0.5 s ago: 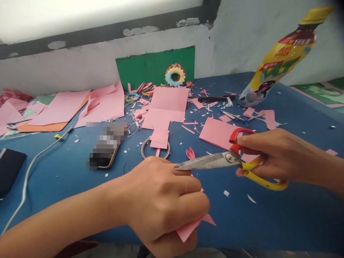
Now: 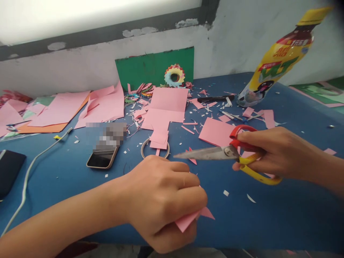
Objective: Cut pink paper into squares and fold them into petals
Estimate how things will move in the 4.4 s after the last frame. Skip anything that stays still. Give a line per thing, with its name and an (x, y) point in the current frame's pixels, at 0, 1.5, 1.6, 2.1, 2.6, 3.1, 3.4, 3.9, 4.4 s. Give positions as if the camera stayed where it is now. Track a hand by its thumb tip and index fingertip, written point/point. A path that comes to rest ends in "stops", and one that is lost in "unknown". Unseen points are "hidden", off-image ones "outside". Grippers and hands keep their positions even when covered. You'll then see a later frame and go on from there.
red and yellow handled scissors: (232, 153) (225, 125) stops
small pink paper square: (187, 221) (191, 149) (189, 148) (190, 150) (192, 152) (193, 152) (191, 151) stops
small pink paper square: (206, 213) (187, 187) stops
left hand: (190, 209)/(185, 218) (187, 147)/(184, 150) (182, 147)/(183, 148) (180, 148)/(184, 149) (183, 151)/(186, 152) (188, 155)/(191, 154) (183, 148)/(185, 150) (181, 152)/(184, 155) (182, 155)/(183, 157)
right hand: (235, 164)/(240, 151) (190, 147)/(186, 146) (193, 145)/(187, 147) (196, 150)/(190, 151) (199, 147)/(195, 151) (199, 147)/(194, 149) (195, 145)/(192, 144) (200, 156)/(194, 158) (199, 157)/(192, 159)

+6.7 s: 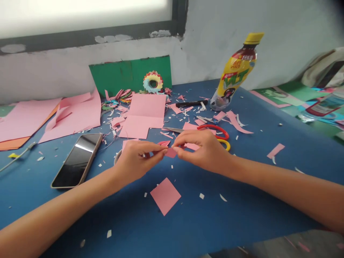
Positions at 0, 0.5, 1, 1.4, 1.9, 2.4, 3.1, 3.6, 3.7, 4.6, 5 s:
small pink paper square: (171, 153) (164, 144) (170, 144) (169, 153) (170, 164) (169, 165) (170, 166) (172, 165) (171, 165) (170, 163) (168, 156)
left hand: (165, 151)/(167, 148) (157, 146)/(159, 151) (167, 157)/(171, 142) (163, 151)/(168, 141) (161, 159)/(166, 161) (161, 165)/(166, 167) (162, 170)/(164, 169) (156, 168)/(164, 166) (158, 167)/(164, 166) (165, 160)/(166, 163) (162, 155)/(162, 158)
right hand: (177, 149)/(175, 152) (183, 136)/(181, 139) (170, 145)/(167, 149) (170, 157)/(182, 161) (174, 161)/(170, 161) (179, 168)/(173, 171) (177, 168)/(172, 170) unknown

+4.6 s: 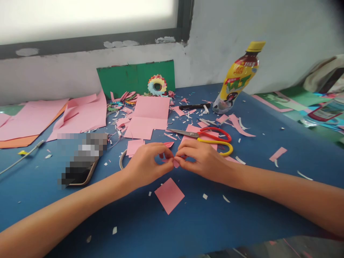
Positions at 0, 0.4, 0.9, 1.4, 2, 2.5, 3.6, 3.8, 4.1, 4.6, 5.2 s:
small pink paper square: (176, 163) (174, 156) (176, 153) (177, 148) (176, 153) (176, 156) (176, 165) stops
left hand: (170, 160)/(172, 162) (168, 154)/(168, 158) (172, 158)/(174, 158) (169, 156)/(169, 159) (174, 163)/(179, 150) (170, 153)/(174, 151) (167, 161)/(171, 163) (165, 160)/(171, 161) (165, 162)/(170, 164) (164, 166)/(167, 167) (166, 177)/(172, 171)
right hand: (176, 159)/(177, 162) (180, 157)/(182, 163) (181, 151)/(179, 153) (191, 133)/(189, 136) (174, 155)/(181, 161) (176, 158)/(188, 163) (175, 157)/(176, 158) (177, 158)/(175, 159) (181, 160)/(176, 162) stops

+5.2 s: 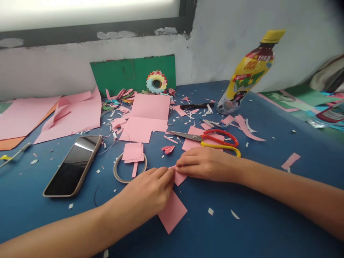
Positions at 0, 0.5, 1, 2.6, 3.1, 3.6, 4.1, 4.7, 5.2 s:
small pink paper square: (179, 176) (178, 175) (178, 176) (184, 173) (179, 171) (179, 171) (178, 170) (179, 169) (182, 168)
left hand: (166, 188)/(173, 181) (158, 188)/(164, 185) (164, 190)/(173, 175) (175, 184)/(180, 172) (177, 181)/(174, 183) (178, 182)/(178, 183) (175, 178)/(177, 183) (168, 182)/(181, 179) (172, 187)/(179, 179)

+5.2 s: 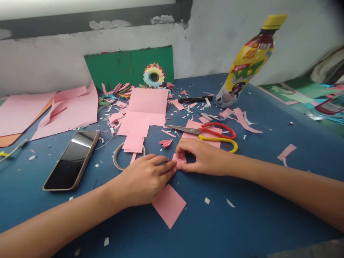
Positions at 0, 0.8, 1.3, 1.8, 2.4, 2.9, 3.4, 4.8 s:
small pink paper square: (179, 161) (177, 163) (176, 164) (177, 164) (175, 160) (177, 168) (179, 167) (177, 170)
left hand: (169, 179)/(177, 172) (170, 169)/(177, 172) (172, 169)/(175, 161) (174, 172)/(175, 166) (172, 164)/(168, 165) (173, 169)/(169, 164) (174, 166)/(171, 164) (167, 169)/(173, 172)
right hand: (179, 165)/(181, 161) (183, 162)/(181, 162) (180, 163)/(179, 160) (181, 166)/(179, 168) (178, 159)/(174, 159) (175, 163)/(174, 164) (176, 159)/(173, 162) (186, 168)/(177, 167)

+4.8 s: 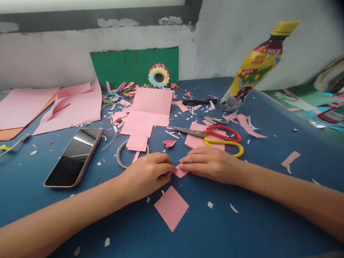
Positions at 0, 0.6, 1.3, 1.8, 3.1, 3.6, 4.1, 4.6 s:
left hand: (171, 171)/(176, 173) (170, 176)/(169, 175) (162, 176)/(168, 177) (161, 177)/(174, 175) (174, 181)/(175, 173) (181, 180)/(177, 179) (181, 178)/(181, 178) (180, 179)/(181, 179)
right hand: (190, 170)/(181, 169) (191, 170)/(181, 169) (188, 171)/(179, 171) (190, 170)/(181, 170) (187, 171)/(191, 165) (185, 176)/(181, 173) (186, 175)/(182, 175) (185, 177)/(182, 172)

